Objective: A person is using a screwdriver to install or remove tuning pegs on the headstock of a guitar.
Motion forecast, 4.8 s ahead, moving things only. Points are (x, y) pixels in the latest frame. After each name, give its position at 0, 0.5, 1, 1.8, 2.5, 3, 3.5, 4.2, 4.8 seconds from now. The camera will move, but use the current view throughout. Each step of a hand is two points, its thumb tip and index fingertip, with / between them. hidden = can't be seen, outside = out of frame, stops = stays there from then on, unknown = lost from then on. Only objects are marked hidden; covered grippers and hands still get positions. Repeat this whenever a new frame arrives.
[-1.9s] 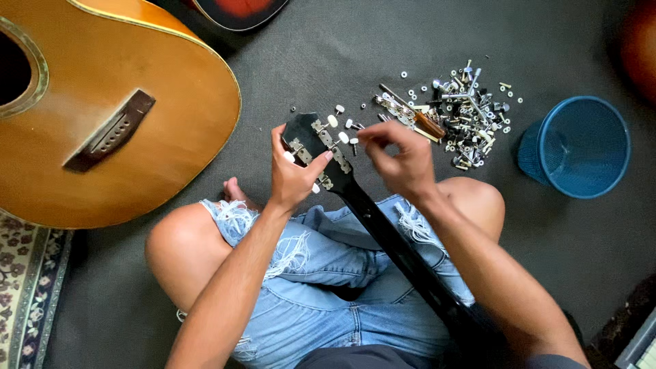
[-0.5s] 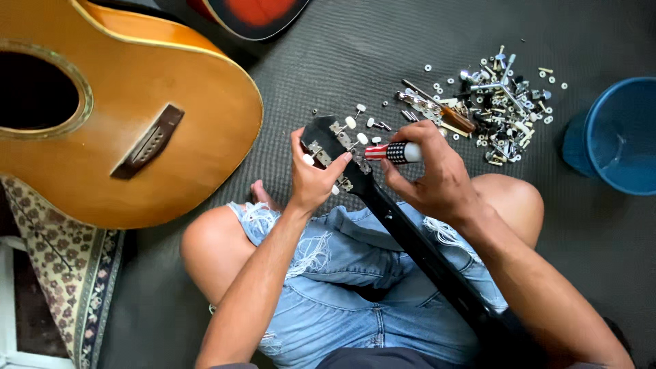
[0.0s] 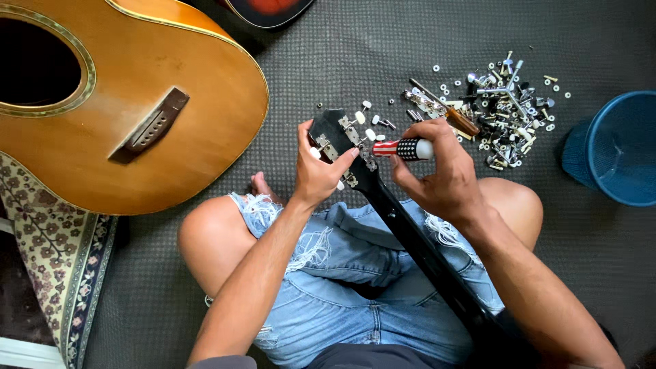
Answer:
screwdriver with stars-and-stripes handle: (400, 150) (396, 148) (382, 154) (370, 154) (373, 156) (375, 153) (365, 159) (377, 157) (375, 153)
right hand: (395, 156)/(407, 134) (393, 154)/(405, 132) (375, 164)/(387, 147) (368, 167)/(371, 141) (373, 169)/(386, 151) (380, 170)/(382, 140) (361, 177)/(368, 150) (370, 168)/(384, 156) (370, 155)/(394, 150)

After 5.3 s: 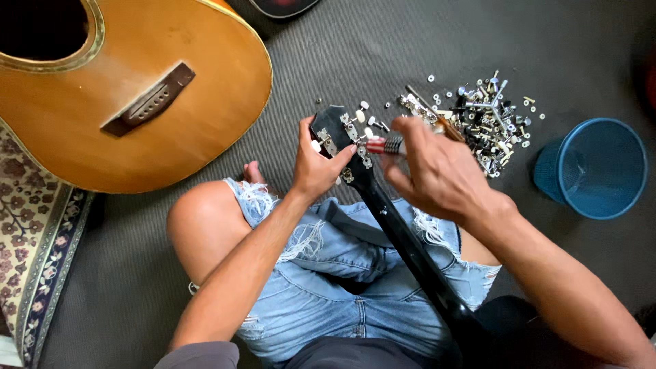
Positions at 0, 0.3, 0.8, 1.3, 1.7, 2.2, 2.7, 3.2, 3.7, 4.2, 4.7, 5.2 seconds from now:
black guitar: (406, 243) (405, 242) (415, 249) (417, 250) (418, 254) (419, 255) (418, 251) (420, 253) (418, 253) stops
right hand: (382, 150)/(399, 135) (383, 144)/(405, 140) (383, 145)/(391, 136) (383, 146)/(395, 140) (391, 146)/(393, 140) (389, 143)/(393, 135) (381, 146)/(393, 135) (390, 146)/(397, 131) (387, 146)/(393, 135) (391, 142)/(399, 135) (386, 136)/(393, 135) (384, 134)/(395, 135)

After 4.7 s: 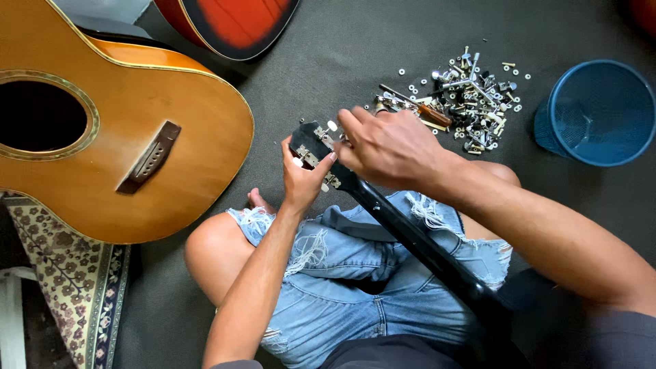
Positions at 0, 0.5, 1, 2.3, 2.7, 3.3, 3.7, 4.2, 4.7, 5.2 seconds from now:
left hand: (334, 158)/(301, 139) (335, 158)/(301, 138) (334, 159)/(302, 139) (337, 152)/(309, 139) (335, 156)/(324, 152) stops
right hand: (340, 140)/(350, 137) (338, 139)/(351, 136) (341, 145)/(350, 136) (350, 153)/(350, 132) (353, 155)/(356, 139) (345, 161)/(351, 147) (337, 150)/(356, 142) (346, 161)/(357, 144) (349, 161)/(350, 142) (343, 160)/(355, 146)

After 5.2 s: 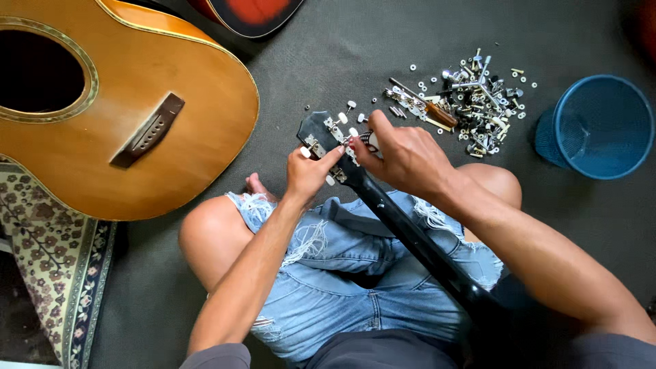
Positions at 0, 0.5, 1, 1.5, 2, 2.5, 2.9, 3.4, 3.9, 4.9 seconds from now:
screwdriver with stars-and-stripes handle: (364, 140) (371, 136) (432, 95) (379, 126) (382, 130) (375, 128) (402, 115) (387, 126) (374, 134) (359, 143)
left hand: (346, 150)/(336, 146) (346, 147)/(335, 145) (348, 145)/(337, 144) (352, 144)/(341, 140) (354, 147)/(341, 135) (356, 137)/(344, 147) (355, 141)/(343, 142) (355, 142)/(344, 138) (353, 142)/(342, 140) (347, 142)/(336, 160)
right hand: (358, 150)/(370, 137) (369, 140)/(378, 113) (419, 94)/(418, 92) (363, 127)/(360, 131) (359, 132)/(356, 128) (354, 118)/(360, 137) (389, 106)/(398, 92) (382, 124)/(386, 113) (372, 136)/(375, 118) (356, 155)/(364, 145)

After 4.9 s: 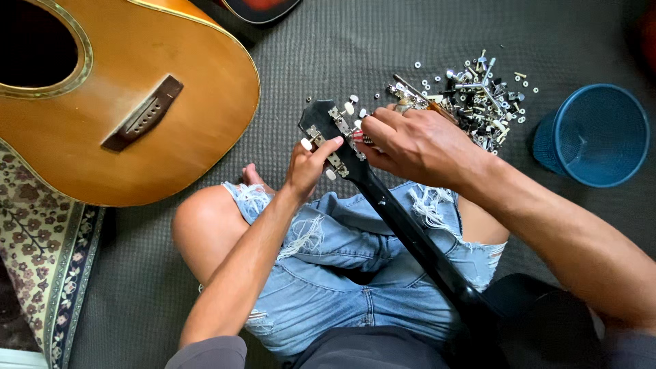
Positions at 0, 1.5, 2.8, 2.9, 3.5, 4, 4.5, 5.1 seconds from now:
black guitar: (412, 233) (427, 245) (423, 252) (421, 251) (419, 245) (413, 247) (419, 243) (422, 249)
screwdriver with stars-and-stripes handle: (366, 138) (402, 167) (387, 175) (386, 176) (381, 175) (385, 174) stops
left hand: (352, 137)/(341, 156) (344, 134)/(294, 94) (348, 161)/(341, 141) (347, 162)/(338, 152) (346, 155)/(337, 149) (312, 139)/(275, 111) (336, 144)/(330, 144) (353, 160)/(335, 139)
right hand: (362, 151)/(371, 141) (375, 186)/(396, 159) (365, 197)/(381, 168) stops

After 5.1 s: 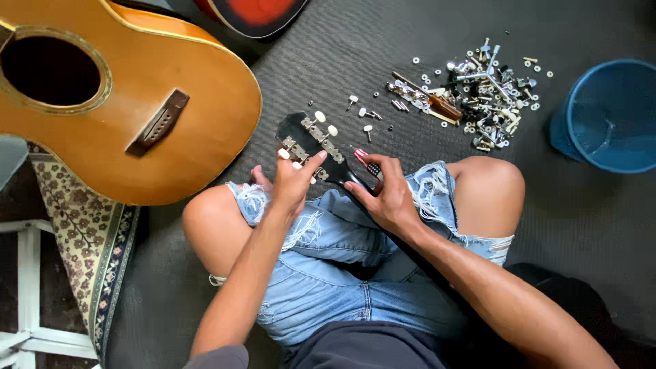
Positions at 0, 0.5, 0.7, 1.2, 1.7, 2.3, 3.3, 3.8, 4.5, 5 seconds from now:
black guitar: (407, 239) (408, 237) (404, 237) (405, 237) (409, 237) (416, 239) (406, 235) (404, 229) (400, 227) (400, 223)
screwdriver with stars-and-stripes handle: (370, 165) (371, 165) (370, 165) (370, 164) (373, 168) (375, 169) (374, 165) (388, 155) (416, 145) (414, 151)
left hand: (336, 154)/(320, 136) (342, 158)/(320, 153) (349, 157)/(332, 150) (342, 153)/(330, 149) (335, 153)/(326, 144) (348, 151)/(331, 139) (334, 151)/(323, 146) (332, 150)/(321, 155) (334, 154)/(320, 143) (338, 151)/(331, 148)
right hand: (347, 185)/(365, 160) (347, 187)/(363, 157) (347, 185)/(362, 155) (349, 183)/(365, 157) (352, 184)/(366, 158) (357, 187)/(368, 162) (355, 183)/(366, 158) (376, 155)/(379, 146) (414, 153)/(414, 139) (420, 151)/(420, 141)

